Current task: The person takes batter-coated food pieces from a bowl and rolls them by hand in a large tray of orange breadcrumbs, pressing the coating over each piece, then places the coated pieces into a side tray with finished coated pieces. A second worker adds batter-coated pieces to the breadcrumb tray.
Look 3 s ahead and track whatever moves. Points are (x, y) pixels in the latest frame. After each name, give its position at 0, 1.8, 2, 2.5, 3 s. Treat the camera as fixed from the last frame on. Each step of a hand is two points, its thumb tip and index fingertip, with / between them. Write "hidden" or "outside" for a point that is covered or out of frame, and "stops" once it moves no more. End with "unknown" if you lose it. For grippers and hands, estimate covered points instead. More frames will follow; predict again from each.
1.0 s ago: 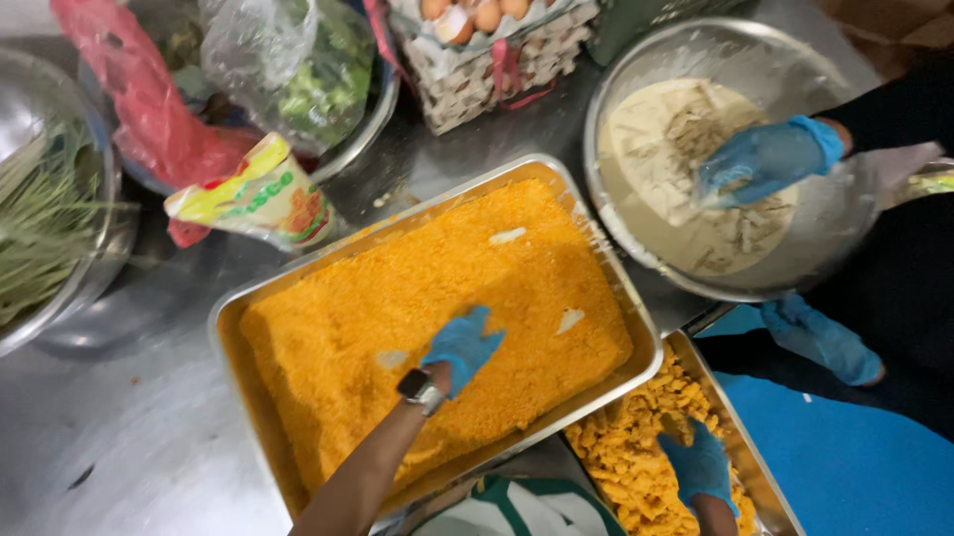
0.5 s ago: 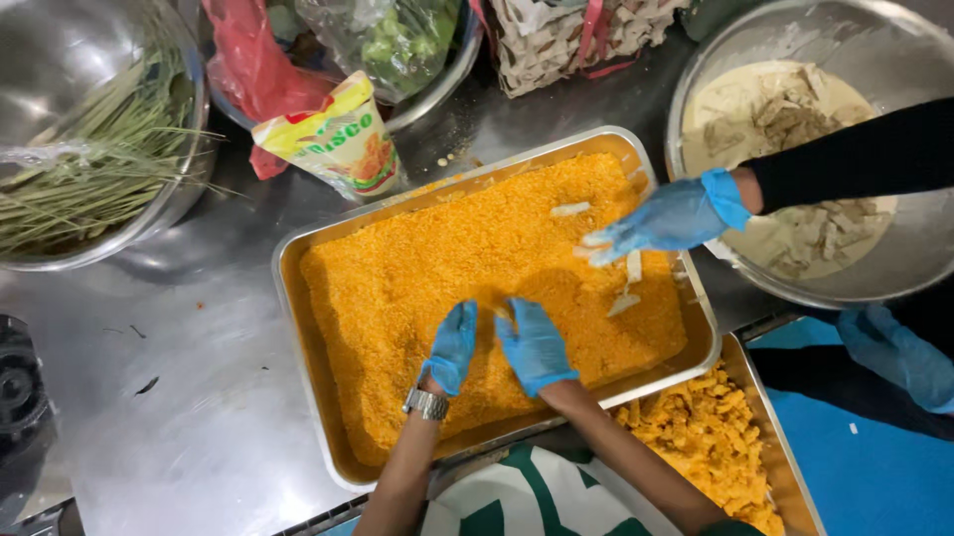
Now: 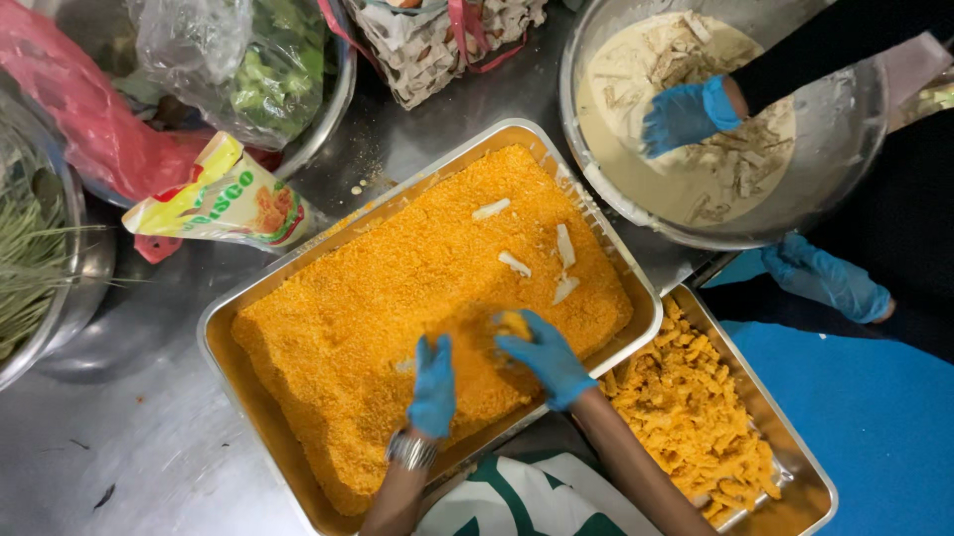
batter-coated food strip: (514, 264) hidden (554, 313) hidden hidden
left hand: (445, 352)/(442, 331) (468, 310)/(443, 288) (504, 297)/(472, 279) (579, 313)/(566, 289) (546, 304)/(548, 297)
right hand: (503, 341)/(499, 324) (476, 318)/(484, 295) (556, 325)/(549, 317) (696, 378)/(709, 364) (552, 295)/(576, 294)

